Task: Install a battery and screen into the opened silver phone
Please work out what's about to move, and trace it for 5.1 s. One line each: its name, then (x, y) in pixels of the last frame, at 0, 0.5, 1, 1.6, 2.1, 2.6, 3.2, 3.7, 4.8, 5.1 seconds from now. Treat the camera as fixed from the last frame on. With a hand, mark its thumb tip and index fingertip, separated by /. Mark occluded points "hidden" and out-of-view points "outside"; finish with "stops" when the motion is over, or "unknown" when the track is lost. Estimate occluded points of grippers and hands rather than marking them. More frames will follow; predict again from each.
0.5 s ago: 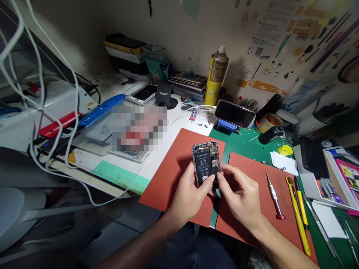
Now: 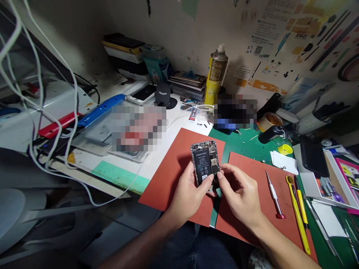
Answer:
left hand: (215, 174)/(210, 164) (215, 171)/(208, 163) (218, 169)/(206, 156) (225, 171)/(212, 158) (217, 172)/(206, 162) (217, 174)/(209, 163) (214, 175)/(208, 164) (218, 179)/(210, 165) (220, 182)/(209, 167) (220, 183)/(208, 168)
right hand: (220, 175)/(218, 169) (225, 173)/(221, 173) (302, 184)/(296, 186) (331, 227)/(323, 225) (265, 207)/(260, 206) (220, 181)/(218, 177) (218, 181)/(215, 178) (221, 184)/(220, 178) (221, 185)/(220, 180) (221, 188)/(220, 182)

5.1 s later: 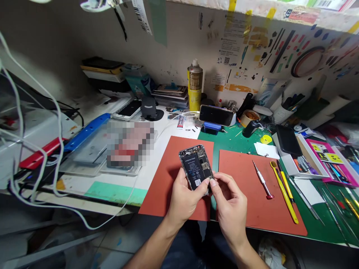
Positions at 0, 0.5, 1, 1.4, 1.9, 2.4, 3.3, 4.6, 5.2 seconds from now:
left hand: (211, 177)/(200, 168) (212, 178)/(201, 168) (212, 178)/(201, 168) (211, 177)/(202, 167) (211, 176)/(203, 166) (211, 175)/(206, 164) stops

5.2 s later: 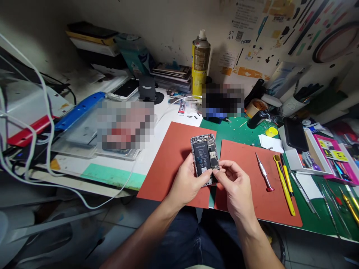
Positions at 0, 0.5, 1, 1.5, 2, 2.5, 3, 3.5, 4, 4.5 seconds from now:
metal tweezers: (304, 194) (304, 194) (304, 194) (304, 194) (304, 194) (304, 194) (304, 194) (304, 194) (297, 185) (311, 182)
left hand: (216, 169)/(210, 156) (216, 169)/(210, 156) (217, 169)/(210, 156) (217, 169)/(210, 156) (216, 169)/(210, 156) (217, 167)/(210, 155) (218, 164)/(208, 149) (215, 157)/(210, 148) (217, 165)/(209, 154) (216, 168)/(209, 155)
right hand: (215, 169)/(216, 165) (215, 168)/(216, 166) (215, 169)/(216, 166) (216, 169)/(216, 165) (218, 169)/(216, 165) (216, 169)/(215, 164) (263, 186)/(255, 187) (314, 193)/(306, 192) (298, 194)/(303, 199) (304, 196)/(305, 191)

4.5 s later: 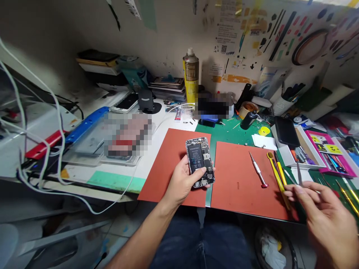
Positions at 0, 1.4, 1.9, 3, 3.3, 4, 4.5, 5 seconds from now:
opened silver phone with battery: (200, 161) (200, 163) (200, 162) (200, 161) (199, 159) (204, 227) stops
metal tweezers: (299, 175) (225, 171) (226, 172) (226, 172) (233, 174) (231, 182) (221, 228) (206, 228)
left hand: (208, 167)/(203, 156) (212, 168)/(206, 160) (211, 168)/(206, 159) (209, 167)/(205, 156) (204, 162)/(202, 152) (195, 181)/(226, 204) (200, 217)/(204, 202) (196, 211)/(205, 203)
right hand: (295, 189)/(298, 185) (210, 170)/(210, 170) (209, 169)/(210, 169) (213, 168)/(211, 168) (218, 169)/(214, 167) (214, 196)/(217, 201) (223, 242)/(216, 249) (213, 239)/(208, 256)

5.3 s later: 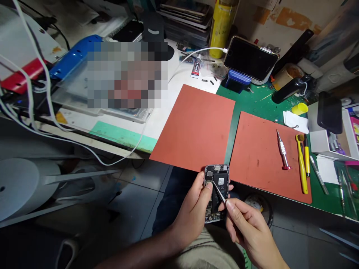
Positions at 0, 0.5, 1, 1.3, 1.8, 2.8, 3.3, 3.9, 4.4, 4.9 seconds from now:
metal tweezers: (220, 193) (220, 192) (220, 192) (220, 192) (220, 192) (220, 192) (222, 193) (229, 179) (226, 172) (222, 193)
right hand: (228, 201)/(218, 213) (227, 200)/(218, 213) (227, 200)/(219, 213) (227, 201)/(219, 214) (226, 201)/(218, 214) (225, 201)/(218, 214) (228, 202)/(221, 215) (217, 183)/(217, 188) (220, 182)/(217, 181) (228, 201)/(229, 222)

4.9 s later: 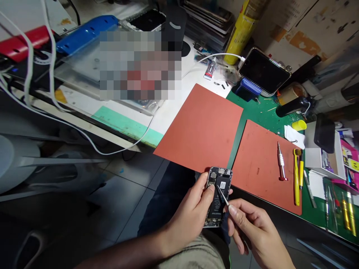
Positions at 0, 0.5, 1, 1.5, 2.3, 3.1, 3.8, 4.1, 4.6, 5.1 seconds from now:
metal tweezers: (223, 197) (221, 194) (220, 193) (221, 194) (220, 195) (234, 183) (223, 177) (222, 177) (223, 176) (222, 179)
left hand: (216, 182)/(223, 176) (217, 183)/(224, 177) (217, 183)/(223, 176) (217, 183)/(224, 177) (216, 182)/(223, 175) (216, 182)/(223, 174) (213, 186)/(216, 170) (213, 185)/(217, 170) (214, 185)/(218, 170) (214, 195)/(218, 176)
right hand: (230, 205)/(227, 226) (226, 202)/(225, 224) (226, 202)/(224, 224) (225, 202)/(223, 221) (224, 203)/(223, 222) (221, 191)/(221, 196) (218, 182)/(216, 188) (219, 182)/(217, 189) (218, 182)/(217, 189) (218, 182)/(219, 191)

